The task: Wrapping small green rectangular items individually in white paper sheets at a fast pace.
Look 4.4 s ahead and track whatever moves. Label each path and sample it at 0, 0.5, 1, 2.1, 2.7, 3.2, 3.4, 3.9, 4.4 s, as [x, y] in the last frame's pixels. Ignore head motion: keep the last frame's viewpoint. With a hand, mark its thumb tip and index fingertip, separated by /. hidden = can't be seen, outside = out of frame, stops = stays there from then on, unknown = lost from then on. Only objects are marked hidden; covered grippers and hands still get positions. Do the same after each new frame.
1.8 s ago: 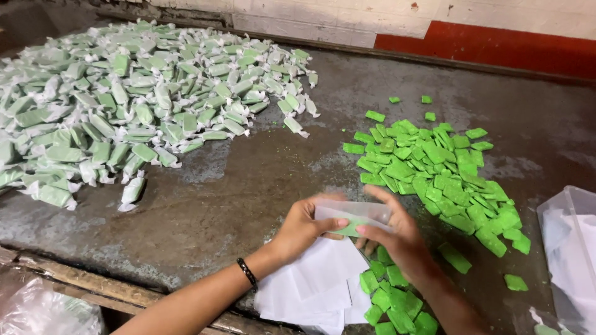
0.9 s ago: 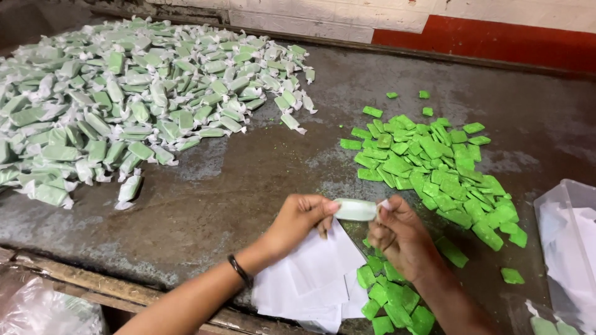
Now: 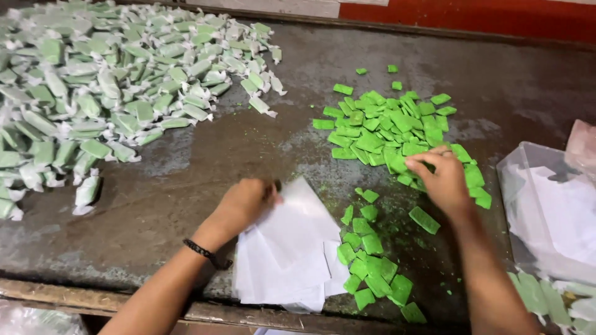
green rectangular candy: [413, 166] [376, 190] [322, 221] [324, 201] [320, 203] [325, 212] [326, 205] [331, 190] [334, 204]
white paper sheet: [304, 209] [315, 185] [316, 218] [325, 209] [330, 199] [328, 207] [328, 204] [331, 190] [334, 204]
left hand: [277, 197]/[271, 199] [295, 185]/[293, 188] [321, 217]/[320, 197] [315, 208]/[318, 194] [318, 199]/[312, 195] [327, 207]/[324, 198] [323, 217]/[325, 204] [313, 195]/[316, 194] [328, 221]/[314, 226]
right hand: [409, 164]/[408, 160] [377, 181]/[362, 168] [330, 222]/[331, 218] [337, 202]/[338, 203] [339, 204]/[333, 200] [335, 206]/[332, 200] [339, 201]/[338, 198] [357, 185]/[363, 189] [348, 196]/[356, 192]

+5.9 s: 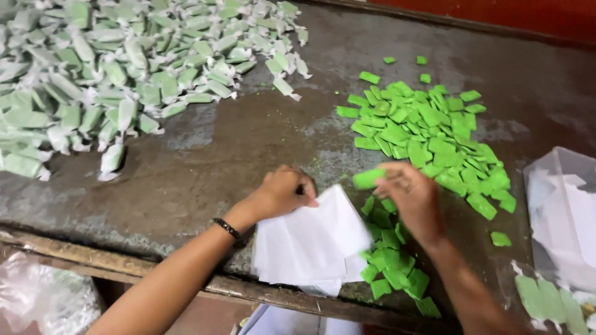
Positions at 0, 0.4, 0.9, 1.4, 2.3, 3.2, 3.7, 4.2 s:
green rectangular candy: [369, 178] [358, 190] [348, 191] [346, 187] [349, 192] [352, 199] [355, 184] [362, 198]
white paper sheet: [333, 223] [318, 202] [344, 192] [345, 189] [356, 184] [350, 198] [353, 184] [362, 198]
left hand: [315, 202]/[313, 200] [308, 171]/[301, 179] [340, 192]/[343, 156] [336, 185]/[336, 150] [346, 188]/[332, 188] [350, 206]/[353, 193] [347, 198]/[353, 170] [352, 219]/[346, 214]
right hand: [380, 180]/[380, 168] [370, 188]/[370, 183] [360, 193]/[364, 184] [361, 190]/[360, 178] [369, 191]/[356, 192] [368, 191]/[362, 187] [379, 181]/[373, 179] [377, 178]/[389, 177]

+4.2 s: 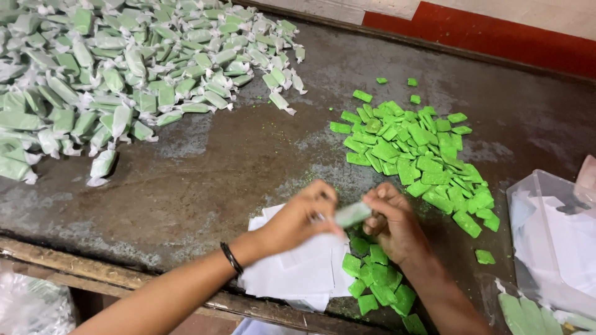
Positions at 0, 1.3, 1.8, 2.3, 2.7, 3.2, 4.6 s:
green rectangular candy: hidden hidden hidden [351, 195] [331, 204] [334, 199] [334, 212]
white paper sheet: hidden [305, 222] [322, 180] [318, 195] [316, 196] [331, 192] [334, 203]
left hand: [342, 235]/[336, 230] [304, 186]/[299, 194] [306, 176]/[306, 170] [311, 184]/[318, 180] [321, 190]/[320, 177] [328, 194]/[325, 180] [339, 209]/[333, 199]
right hand: [367, 196]/[379, 195] [327, 225]/[331, 222] [386, 183]/[389, 173] [368, 192]/[364, 182] [345, 206]/[348, 182] [346, 204]/[349, 199] [344, 212]/[343, 199]

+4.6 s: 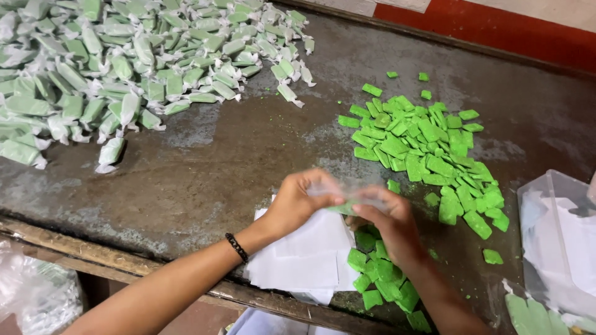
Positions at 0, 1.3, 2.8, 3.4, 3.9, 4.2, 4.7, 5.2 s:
green rectangular candy: [345, 207] [360, 201] [139, 147] stops
white paper sheet: [345, 197] [360, 201] [139, 147] stops
green rectangular candy: hidden hidden [354, 191] [348, 186] [349, 193] [347, 194] [365, 190] [344, 192]
white paper sheet: hidden hidden [325, 188] [333, 193] [343, 194] [346, 197] [362, 187] [345, 188]
left hand: [350, 203]/[344, 193] [348, 218]/[338, 220] [307, 166]/[307, 169] [341, 190]/[334, 158] [341, 192]/[341, 161] [340, 193]/[340, 158] [316, 181]/[318, 128] [341, 188]/[331, 183]
right hand: [354, 207]/[353, 194] [377, 189]/[378, 192] [372, 195]/[369, 190] [368, 193]/[363, 187] [360, 197]/[367, 173] [357, 199]/[368, 197] [379, 196]/[380, 187] [370, 206]/[374, 164]

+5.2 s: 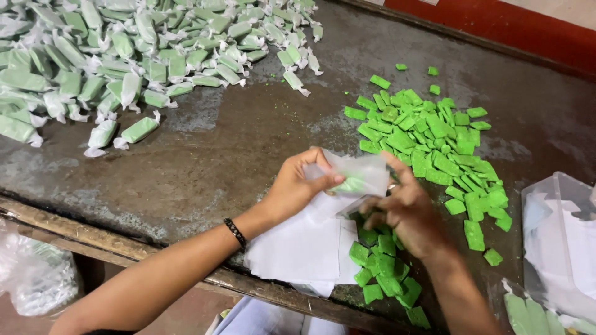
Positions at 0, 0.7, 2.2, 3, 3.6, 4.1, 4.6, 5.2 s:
white paper sheet: hidden hidden [320, 188] [324, 196] [336, 196] [335, 204] [333, 208] [348, 176]
left hand: [346, 181]/[336, 175] [350, 197]/[354, 176] [297, 165]/[299, 167] [303, 173]/[304, 177] [329, 180]/[328, 154] [327, 174]/[330, 169] [329, 171]/[319, 173] [334, 173]/[338, 167]
right hand: [375, 200]/[380, 158] [381, 187]/[382, 187] [427, 191]/[419, 170] [416, 202]/[412, 177] [355, 197]/[362, 197] [356, 200]/[370, 190] [368, 193]/[361, 200] [370, 187]/[364, 187]

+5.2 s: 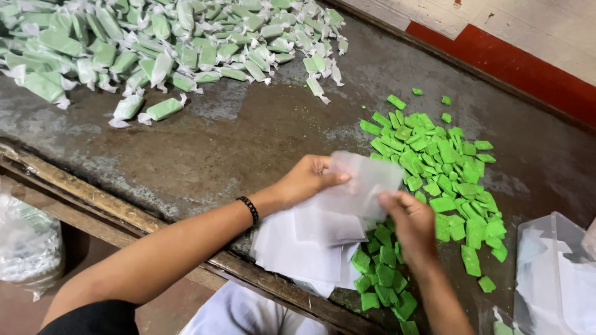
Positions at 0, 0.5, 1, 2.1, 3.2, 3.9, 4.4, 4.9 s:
green rectangular candy: hidden [375, 196] [363, 200] [365, 196] [377, 198] hidden hidden hidden
white paper sheet: [363, 184] [358, 184] [366, 195] [367, 186] [375, 197] hidden hidden hidden
green rectangular candy: hidden hidden hidden hidden hidden hidden [409, 201] [351, 202]
white paper sheet: hidden hidden hidden hidden hidden [331, 197] [333, 169] [344, 200]
left hand: [351, 179]/[355, 173] [342, 173]/[349, 175] [363, 195]/[362, 185] [361, 190]/[351, 159] [360, 194]/[343, 195] [321, 186]/[314, 177] [318, 157]/[314, 154] [348, 200]/[352, 179]
right hand: [382, 198]/[376, 197] [381, 207]/[386, 194] [370, 204]/[382, 217] [370, 210]/[393, 168] [397, 198]/[406, 199] [447, 228]/[466, 225] [412, 205]/[417, 199] [369, 209]/[362, 195]

